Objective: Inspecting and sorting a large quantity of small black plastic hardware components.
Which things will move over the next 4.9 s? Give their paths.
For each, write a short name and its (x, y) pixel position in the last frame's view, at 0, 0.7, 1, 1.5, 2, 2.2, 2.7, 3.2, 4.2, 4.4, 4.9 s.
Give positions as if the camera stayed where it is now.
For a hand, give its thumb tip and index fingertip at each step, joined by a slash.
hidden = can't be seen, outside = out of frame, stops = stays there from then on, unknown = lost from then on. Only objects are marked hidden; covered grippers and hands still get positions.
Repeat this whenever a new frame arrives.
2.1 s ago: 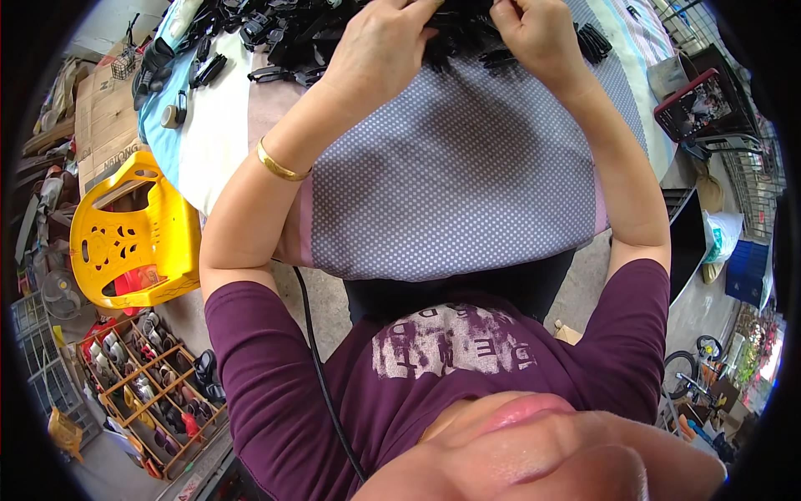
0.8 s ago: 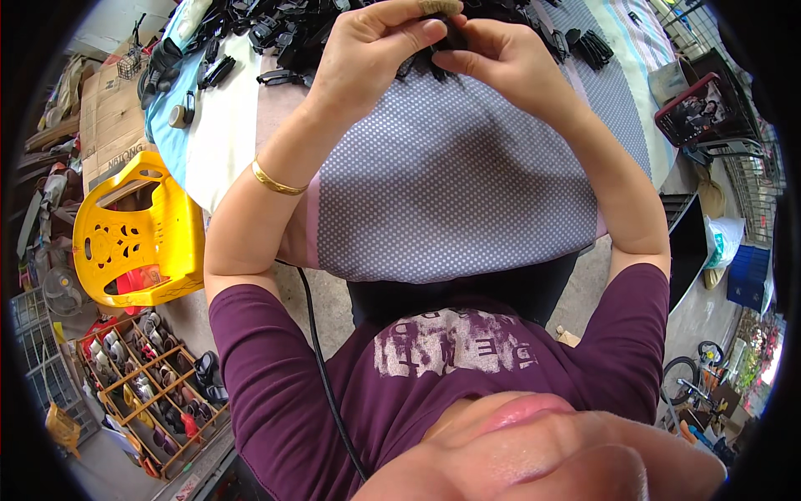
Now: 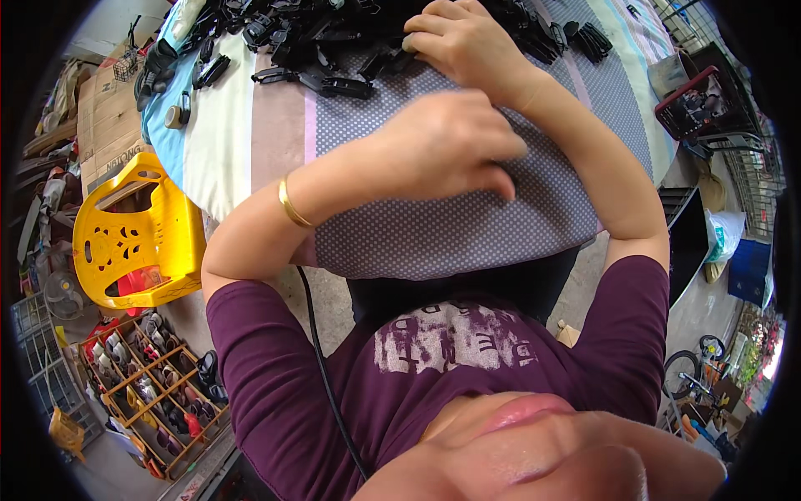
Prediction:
black plastic clip: (475, 100) (496, 171) stops
black plastic clip: hidden hidden (440, 32) (431, 9) (438, 13) (444, 15) (445, 31) (457, 179) stops
left hand: (495, 177)/(515, 148) (433, 65)/(442, 42) (419, 46)/(423, 24) (407, 25)/(405, 5) (410, 23)/outside (407, 21)/outside (405, 23)/(423, 1) (431, 89)/(408, 65) (427, 30)/(424, 11) (412, 22)/(415, 4) (409, 18)/outside
right hand: (421, 59)/(413, 46) (489, 91)/(477, 73) (463, 48)/(452, 25) (440, 33)/(434, 13) (447, 37)/(445, 7) (447, 39)/(447, 7) (427, 64)/(427, 38) (434, 78)/(428, 62) (457, 30)/outside (450, 29)/outside (433, 45)/(432, 16)

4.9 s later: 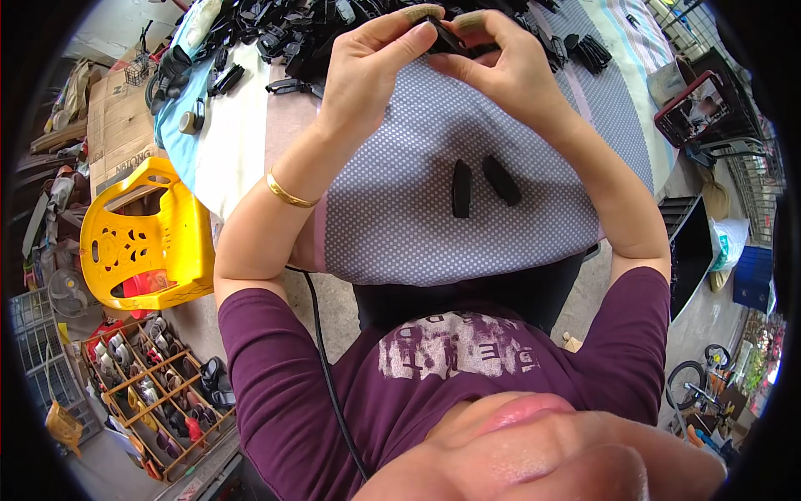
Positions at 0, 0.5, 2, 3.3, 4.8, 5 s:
black plastic clip: (444, 38) (469, 120) (480, 142) stops
black plastic clip: hidden hidden (483, 114) (465, 74) (462, 63) (461, 66)
left hand: (413, 35)/(419, 13) (375, 97)/(396, 58) (472, 123)/(479, 98) (475, 88)/(466, 52) (464, 81)/(454, 56) (460, 83)/(456, 56)
right hand: (435, 60)/(435, 32) (483, 131)/(476, 107) outside outside (471, 86)/(467, 57) (469, 90)/(467, 63)

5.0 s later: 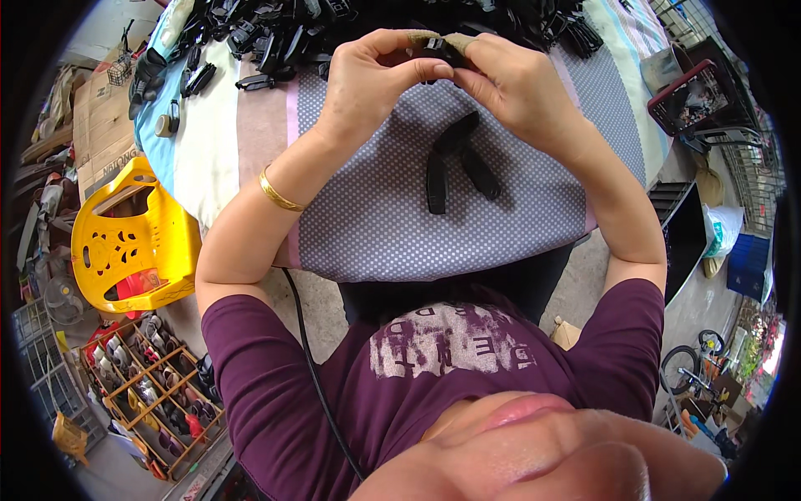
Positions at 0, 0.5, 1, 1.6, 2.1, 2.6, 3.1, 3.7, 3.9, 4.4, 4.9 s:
black plastic clip: (438, 51) (452, 56) (457, 118) (459, 194) stops
black plastic clip: hidden hidden hidden hidden (451, 58) (451, 47) (454, 39) (461, 138) stops
left hand: (438, 69)/(433, 41) (431, 49)/(442, 23) (478, 128)/(481, 87) (446, 80)/(456, 71) (449, 78)/(455, 51) (439, 55)/(443, 27) (420, 33)/(429, 9) (463, 119)/(465, 86) (417, 59)/(428, 30) (425, 60)/(435, 35) (435, 76)/(427, 54)
right hand: (446, 77)/(444, 48) (441, 81)/(444, 55) (527, 42)/(518, 26) (478, 54)/(474, 36) (479, 32)/outside (464, 41)/(456, 38) (449, 49)/(454, 36) (499, 39)/(494, 21) (464, 53)/(469, 29) outside outside

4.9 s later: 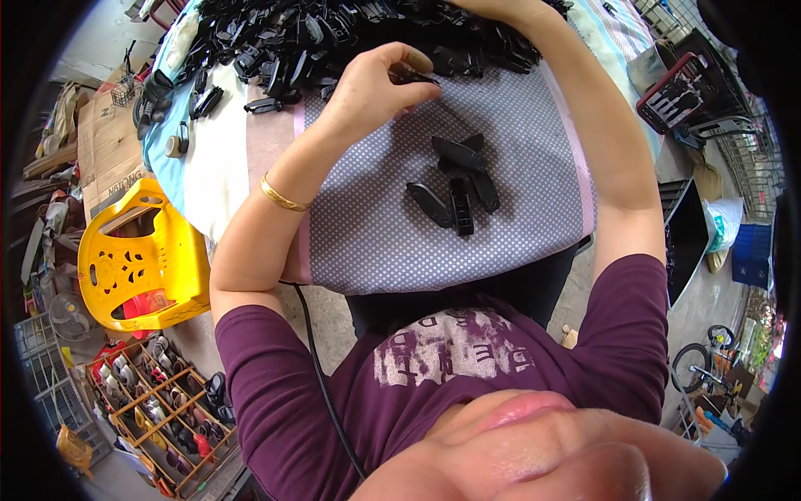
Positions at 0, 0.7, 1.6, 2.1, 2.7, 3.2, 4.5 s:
black plastic clip: (411, 74) (405, 42) (417, 40) (413, 44) (409, 90) (441, 159) (441, 159)
black plastic clip: hidden hidden hidden hidden hidden (360, 84) (421, 53)
black plastic clip frame: hidden hidden (420, 99) (420, 99) (419, 107) (473, 108) (473, 108)
left hand: (430, 96)/(422, 74) (415, 52)/(415, 32) (405, 47)/(401, 25) (381, 36)/(393, 18) (412, 67)/(422, 44) (347, 92)/(345, 74) (430, 69)/(430, 33)
right hand: outside (450, 21)/outside (429, 57)/(417, 28) (415, 64)/(416, 31) (429, 108)/(413, 85) (434, 58)/(423, 31) (409, 82)/(402, 55)

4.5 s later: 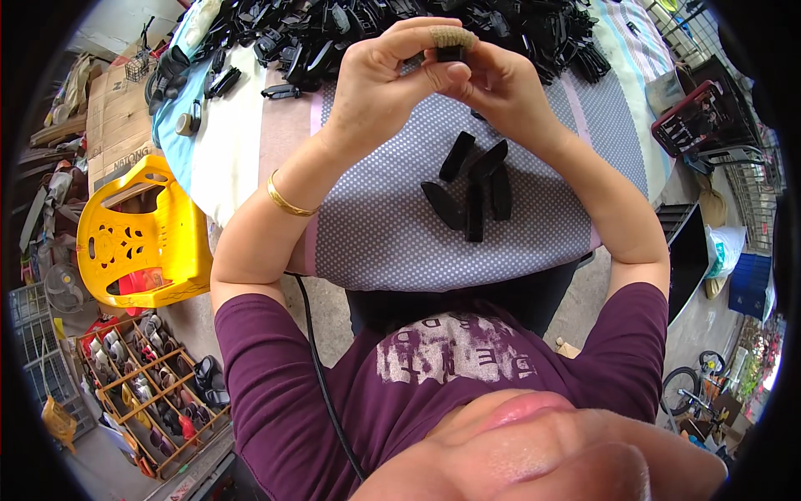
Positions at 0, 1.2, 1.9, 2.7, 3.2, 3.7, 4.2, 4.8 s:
black plastic clip: (451, 54) (450, 147) stops
black plastic clip: hidden (462, 71) (446, 35) (454, 46) (454, 85) (465, 151) stops
black plastic clip: hidden hidden hidden hidden hidden (492, 71) (461, 43) (463, 18)
left hand: (459, 70)/(463, 34) (449, 85)/(454, 58) (410, 30)/(416, 24) (418, 42)/(426, 23) (451, 64)/(453, 43) (483, 78)/(492, 64) (445, 30)/(452, 29) (443, 19)/(453, 7)
right hand: (435, 81)/(430, 53) (481, 79)/(463, 52) (457, 60)/(459, 38) (449, 62)/(450, 38) (473, 81)/(459, 55) (543, 13)/(545, 9) (493, 19)/outside (472, 32)/(463, 14)

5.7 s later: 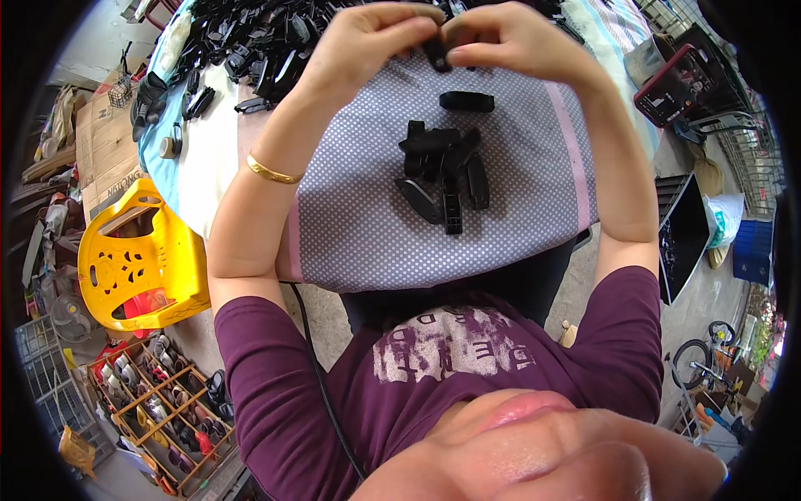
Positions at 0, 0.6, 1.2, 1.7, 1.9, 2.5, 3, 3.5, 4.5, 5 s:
black plastic clip: (436, 51) (466, 124) stops
black plastic clip: hidden hidden (459, 12) (451, 20) (450, 16) (456, 16) (453, 20) (485, 53) (535, 117) (535, 117)
black plastic clip: hidden hidden hidden hidden hidden hidden hidden hidden (461, 24) (448, 12)
left hand: (429, 34)/(437, 18) (471, 53)/(480, 40) (438, 12)/(451, 3) (444, 26)/(446, 16) (445, 24)/(449, 8) (434, 21)/(434, 3) (424, 12)/outside (504, 107)/(506, 78) (458, 42)/(460, 23) (426, 22)/(429, 3)
right hand: (459, 43)/(457, 29) (522, 36)/(529, 18) (538, 43)/(518, 29) (530, 21)/(531, 7) outside (473, 10)/(456, 16) (444, 41)/(451, 40) (535, 26)/(545, 36) (514, 3)/outside (469, 9)/(465, 7)

